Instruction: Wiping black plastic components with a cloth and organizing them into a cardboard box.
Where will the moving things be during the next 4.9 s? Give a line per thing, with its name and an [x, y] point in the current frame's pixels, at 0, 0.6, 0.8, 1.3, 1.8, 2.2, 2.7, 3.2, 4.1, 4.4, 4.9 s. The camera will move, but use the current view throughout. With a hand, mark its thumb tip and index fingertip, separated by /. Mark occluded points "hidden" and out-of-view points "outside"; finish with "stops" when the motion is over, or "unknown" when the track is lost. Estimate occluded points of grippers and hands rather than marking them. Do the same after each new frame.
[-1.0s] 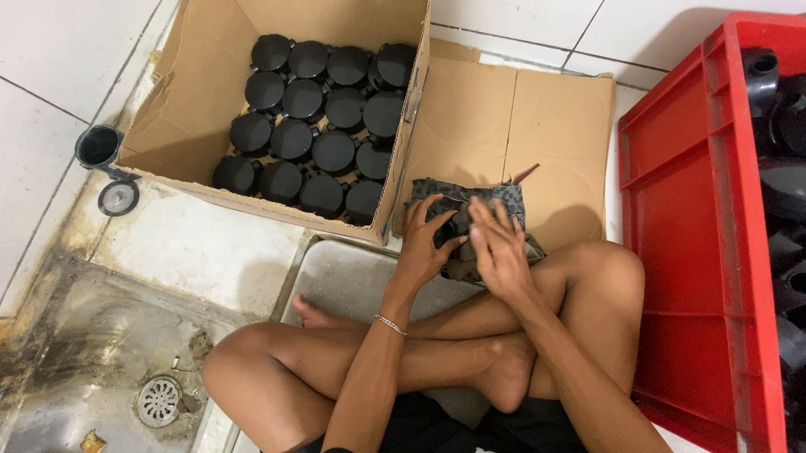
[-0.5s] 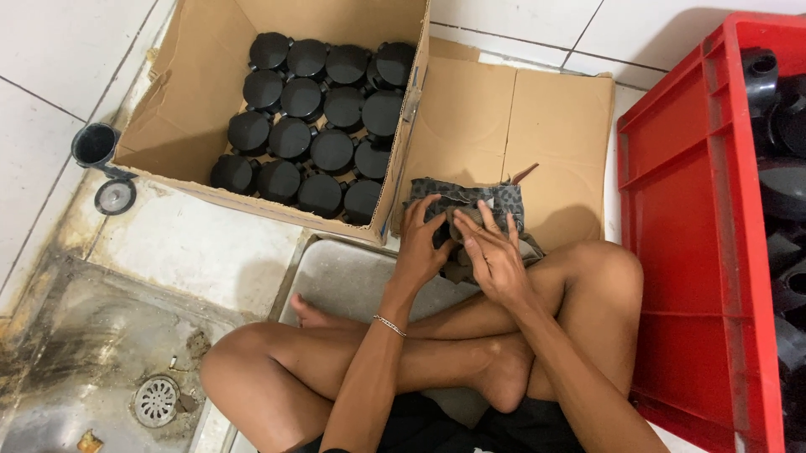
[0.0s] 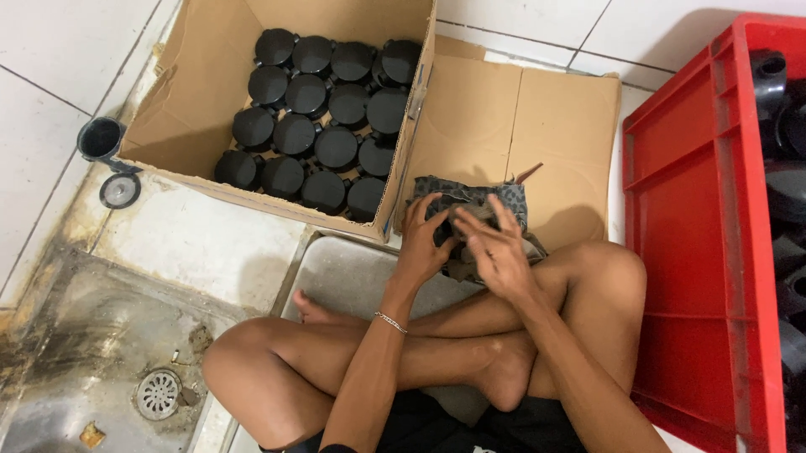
right hand: [469, 234]/[453, 221] [489, 220]/[473, 197] [468, 235]/[447, 222] [495, 207]/[484, 202] [480, 221]/[474, 200] [485, 224]/[478, 203] [469, 231]/[454, 215] [461, 237]/[448, 222] [480, 224]/[478, 203] [464, 235]/[450, 219] [484, 217]/[478, 199]

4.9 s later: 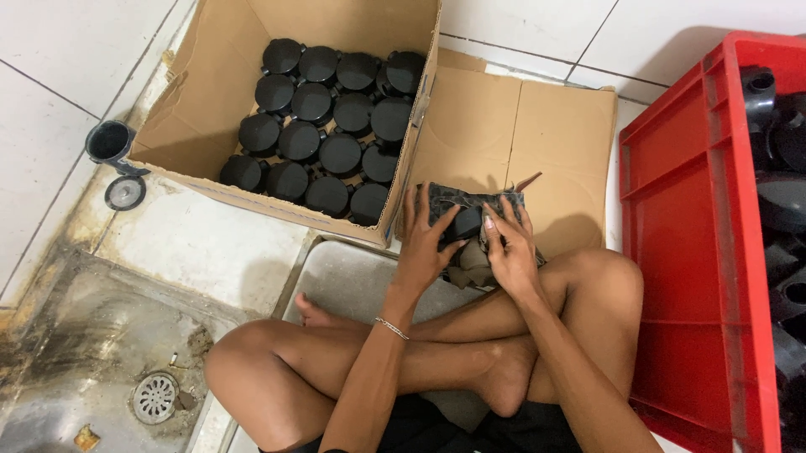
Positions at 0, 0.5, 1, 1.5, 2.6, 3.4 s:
left hand: [464, 239]/[457, 206] [464, 240]/[457, 212] [464, 236]/[450, 213] [463, 237]/[449, 215] [466, 246]/[450, 224] [453, 247]/[441, 225]
right hand: [488, 221]/[482, 203] [476, 229]/[468, 208] [499, 216]/[493, 197] [500, 221]/[489, 213] [503, 227]/[510, 200] [456, 268]/[480, 176]

